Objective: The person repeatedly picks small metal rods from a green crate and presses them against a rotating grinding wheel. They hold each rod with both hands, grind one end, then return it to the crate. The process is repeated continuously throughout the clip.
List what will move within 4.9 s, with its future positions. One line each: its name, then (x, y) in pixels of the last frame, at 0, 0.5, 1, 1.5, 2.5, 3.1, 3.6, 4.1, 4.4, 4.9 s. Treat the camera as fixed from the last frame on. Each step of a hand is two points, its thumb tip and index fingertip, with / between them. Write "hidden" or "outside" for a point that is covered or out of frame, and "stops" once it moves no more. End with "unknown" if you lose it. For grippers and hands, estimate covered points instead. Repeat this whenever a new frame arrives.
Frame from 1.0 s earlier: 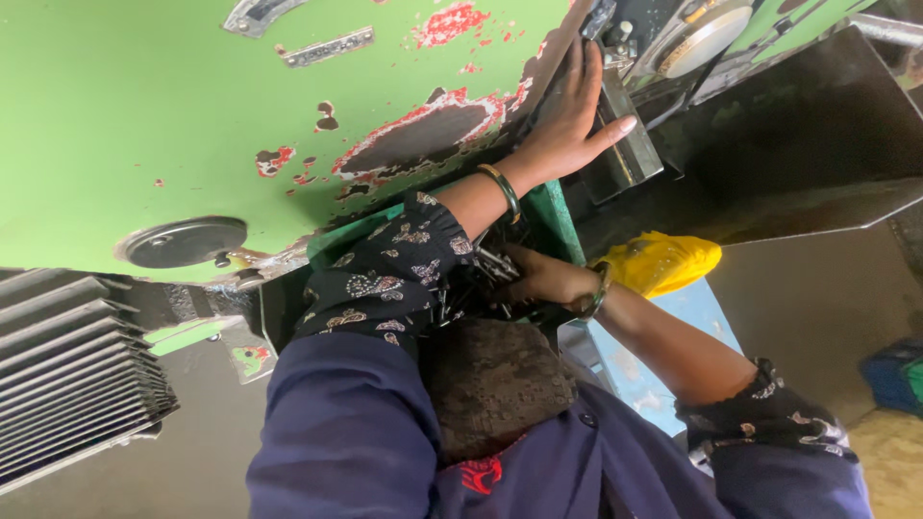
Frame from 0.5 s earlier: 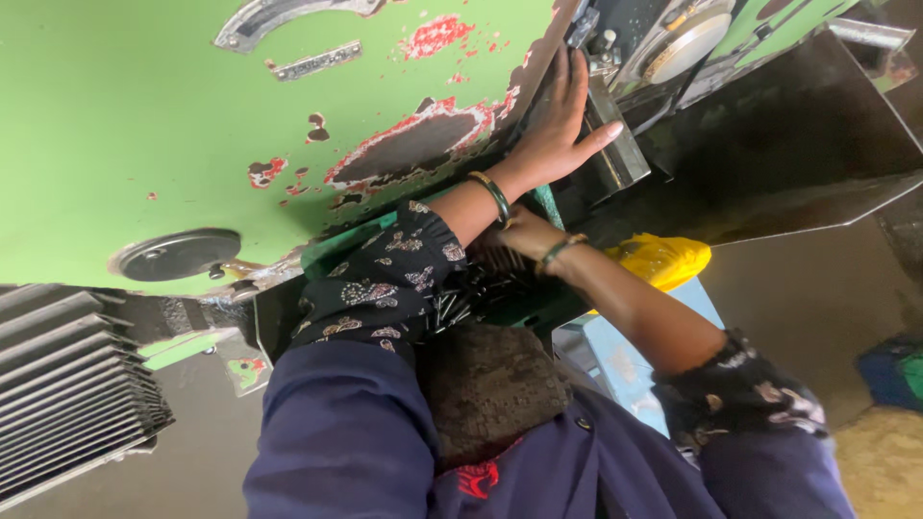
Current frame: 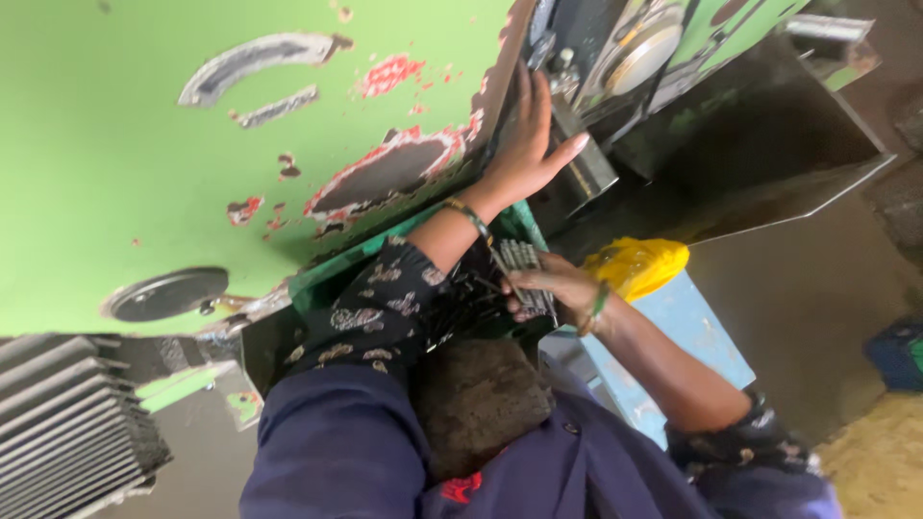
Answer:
bunch of small metal rods: (525, 280) (603, 227) (606, 221) (612, 218) (606, 225) (608, 221) (610, 230) (612, 229) (606, 225) (615, 224)
left hand: (582, 139)/(537, 70) (576, 181)/(525, 69) (552, 131)/(525, 72) (556, 142)/(530, 72) (567, 164)/(526, 72) (551, 130)/(524, 75) (557, 144)/(528, 71) (571, 178)/(523, 73) (565, 166)/(523, 74) (570, 181)/(522, 79)
right hand: (517, 277)/(511, 275) (603, 208)/(597, 211) (614, 200)/(603, 195) (619, 201)/(609, 193) (610, 204)/(601, 205) (611, 202)/(602, 196) (623, 203)/(613, 199) (617, 221)/(606, 224) (613, 201)/(595, 206) (624, 203)/(617, 187)

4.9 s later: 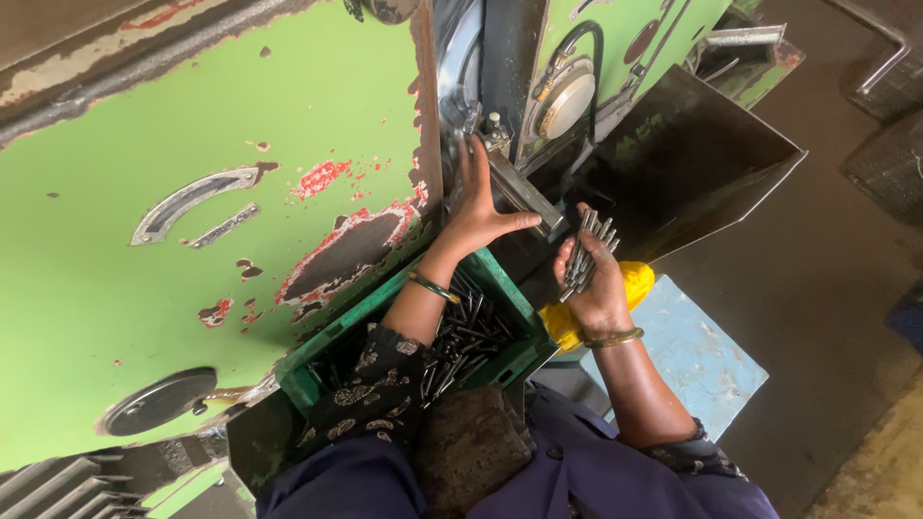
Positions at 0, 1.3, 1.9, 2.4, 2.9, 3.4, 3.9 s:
bunch of small metal rods: (586, 252) (577, 255) (576, 256) (579, 258) (575, 260) (580, 255) (574, 189)
left hand: (533, 221)/(470, 139) (526, 207)/(471, 133) (533, 225)/(468, 136) (511, 193)/(473, 139) (525, 208)/(470, 135) (504, 180)/(472, 135) (530, 220)/(468, 134)
right hand: (588, 232)/(580, 218) (576, 234)/(566, 239) (577, 232)/(569, 235) (578, 241)/(565, 229) (571, 245)/(566, 249) (584, 222)/(571, 221) (578, 161)/(565, 159)

